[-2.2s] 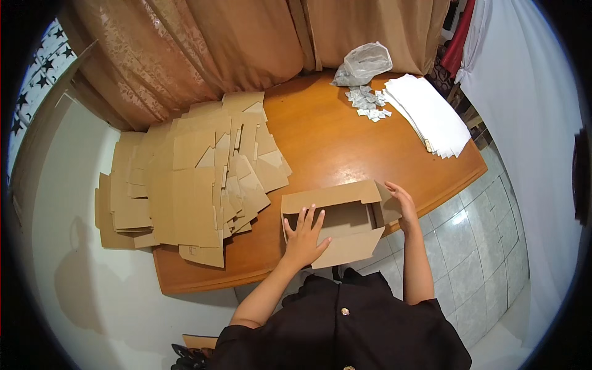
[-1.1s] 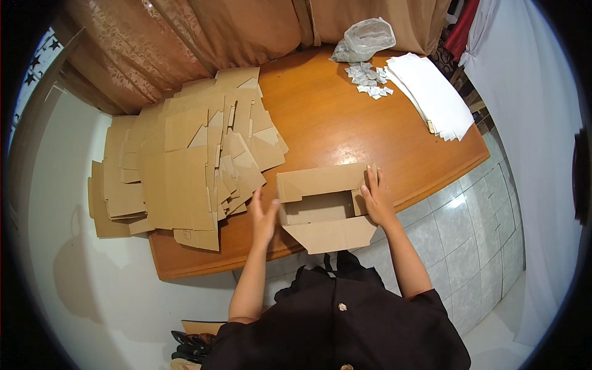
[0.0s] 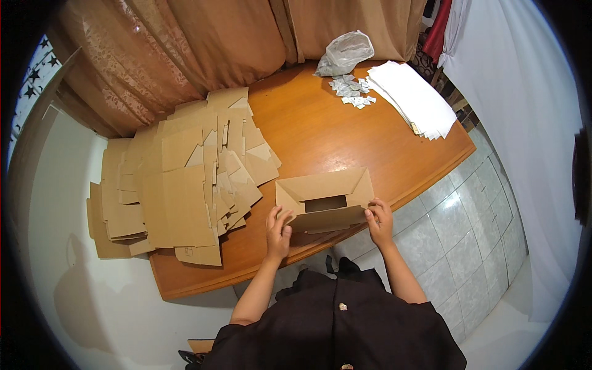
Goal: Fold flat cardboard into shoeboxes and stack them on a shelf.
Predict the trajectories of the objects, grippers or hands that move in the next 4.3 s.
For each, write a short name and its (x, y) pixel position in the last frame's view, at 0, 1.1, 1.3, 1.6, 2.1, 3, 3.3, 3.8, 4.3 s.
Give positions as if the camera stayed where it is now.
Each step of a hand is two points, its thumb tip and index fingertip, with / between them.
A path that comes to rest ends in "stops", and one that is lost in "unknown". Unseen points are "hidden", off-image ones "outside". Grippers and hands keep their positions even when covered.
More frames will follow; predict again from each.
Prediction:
brown cardboard shoebox: (325, 202) (325, 199) (325, 200) (324, 195) (310, 180) (348, 152) (348, 152) (351, 146) (344, 157)
left hand: (296, 228)/(291, 212) (310, 231)/(308, 210) (275, 215)/(267, 203) (280, 212)/(279, 206) (266, 197)/(254, 203) (389, 185)/(399, 172) (360, 170)/(363, 154) (325, 116)/(326, 102) (314, 177)/(302, 159)
right hand: (365, 215)/(369, 211) (354, 215)/(353, 202) (355, 211)/(360, 195) (356, 205)/(369, 184) (341, 192)/(351, 169) (399, 144)/(391, 139) (393, 150)/(387, 146) (390, 157)/(389, 142) (390, 150)/(383, 136)

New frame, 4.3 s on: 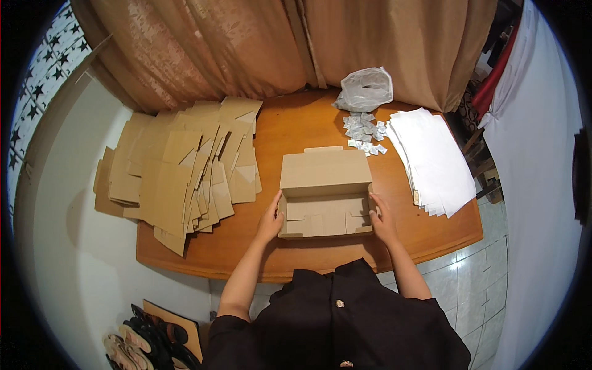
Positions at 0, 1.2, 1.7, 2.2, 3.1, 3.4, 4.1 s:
white paper sheet: (434, 161) (435, 160) (436, 160) (435, 160) (384, 140) (326, 147) (324, 201)
left hand: (285, 214)/(281, 192) (298, 219)/(298, 219) (325, 214)/(325, 216) (362, 211)/(361, 206) (322, 139)/(323, 136) (263, 126)/(271, 128) (329, 206)/(334, 192)
right hand: (375, 213)/(372, 196) (445, 213)/(451, 207) (424, 197)/(430, 180) (426, 187)/(425, 186) (413, 197)/(436, 158) (388, 200)/(386, 201) (363, 210)/(367, 214)

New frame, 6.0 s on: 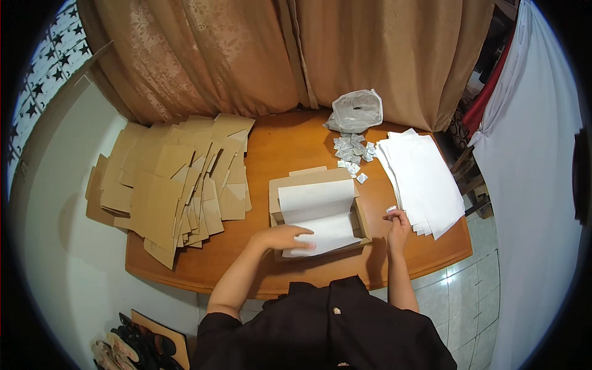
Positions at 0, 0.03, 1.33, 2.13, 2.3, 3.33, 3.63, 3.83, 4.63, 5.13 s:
white paper sheet: (319, 217) (318, 218) (315, 218) (313, 218) (314, 217) (311, 230) (313, 233) (316, 231) hidden hidden
left hand: (311, 247)/(309, 238) (310, 253)/(307, 239) (300, 225)/(298, 211) (289, 195)/(283, 179) (293, 204)/(290, 194) (307, 250)/(309, 248) (303, 249)/(306, 244) (300, 253)/(297, 237) (285, 252)/(249, 236) (303, 252)/(289, 229)
right hand: (393, 215)/(389, 211) (393, 216)/(388, 212) (345, 210)/(345, 212) (328, 235)/(324, 230) (318, 242)/(313, 237) (323, 229)/(318, 220) (339, 194)/(342, 179) (348, 173)/(359, 163) (349, 237)/(361, 218) (339, 250)/(358, 223)

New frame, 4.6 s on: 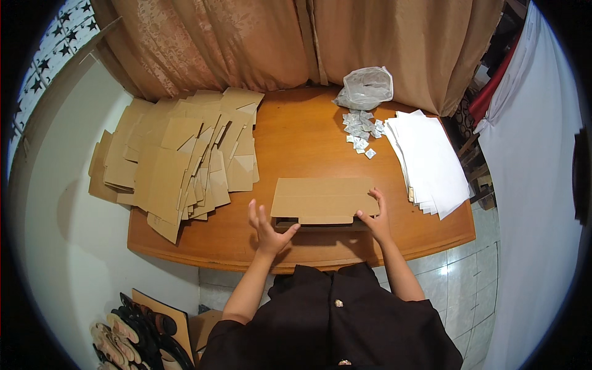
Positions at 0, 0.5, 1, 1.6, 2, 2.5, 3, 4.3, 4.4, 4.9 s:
brown cardboard shoebox: (325, 203) (326, 201) (323, 202) (321, 203) (313, 213) (216, 295) hidden hidden hidden hidden
left hand: (295, 224)/(259, 206) (311, 226)/(299, 202) (307, 227)/(305, 217) (309, 226)/(304, 221) (313, 243)/(297, 231) (250, 326)/(220, 319) unknown
right hand: (358, 212)/(370, 194) (347, 226)/(367, 200) (348, 229)/(366, 205) (366, 188)/(368, 176) (351, 231)/(348, 214) (276, 318)/(256, 278) outside unknown

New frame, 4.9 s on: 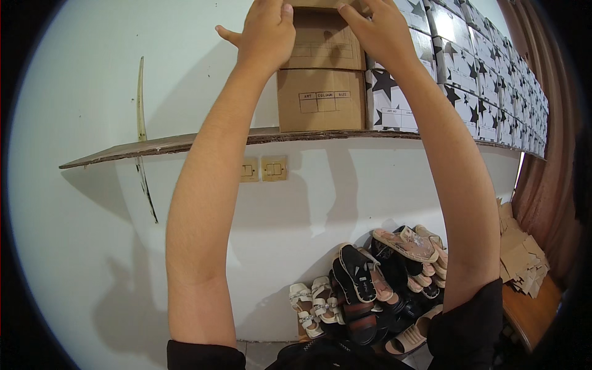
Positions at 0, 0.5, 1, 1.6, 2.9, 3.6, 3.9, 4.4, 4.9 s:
brown cardboard shoebox blank: (520, 257) (520, 257) (520, 257) (520, 257) (519, 251) (541, 279) (547, 287) hidden hidden
left hand: (290, 7)/outside (284, 22)/(270, 1) (344, 312)/(357, 299) (453, 316)/(456, 313) (504, 262)/(504, 264) (525, 256)/(523, 256) (529, 267)/(528, 267) (541, 275)/(539, 273) (546, 284)/(544, 270)
right hand: (346, 13)/outside (325, 48)/(333, 18) (456, 207)/(467, 183) (495, 322)/(505, 310) (521, 292)/(524, 287) unknown

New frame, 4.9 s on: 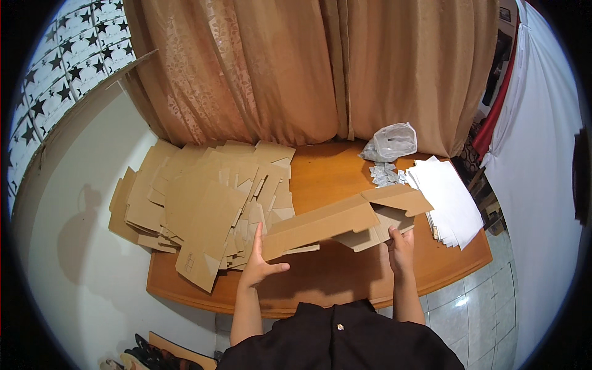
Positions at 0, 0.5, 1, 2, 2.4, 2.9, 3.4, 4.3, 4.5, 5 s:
brown cardboard shoebox blank: (347, 222) (347, 214) (337, 246) (344, 269) (343, 272) (333, 257) (336, 250) (346, 252) (339, 253) (340, 253)
left hand: (286, 262)/(262, 224) (272, 224)/(274, 224) (296, 229)/(297, 225) (292, 244)/(296, 241) (290, 239)/(301, 243) (271, 245)/(276, 243) (281, 251)/(288, 242) (338, 273)/(342, 260) (334, 273)/(337, 262) (288, 248)/(285, 231)
right hand: (392, 229)/(396, 214) (386, 254)/(388, 231) (392, 229)/(393, 210) (395, 229)/(386, 227) (386, 238)/(380, 242) (391, 236)/(386, 233) (368, 251)/(388, 227) (403, 242)/(399, 234) (379, 249)/(379, 239) (375, 256)/(389, 231)

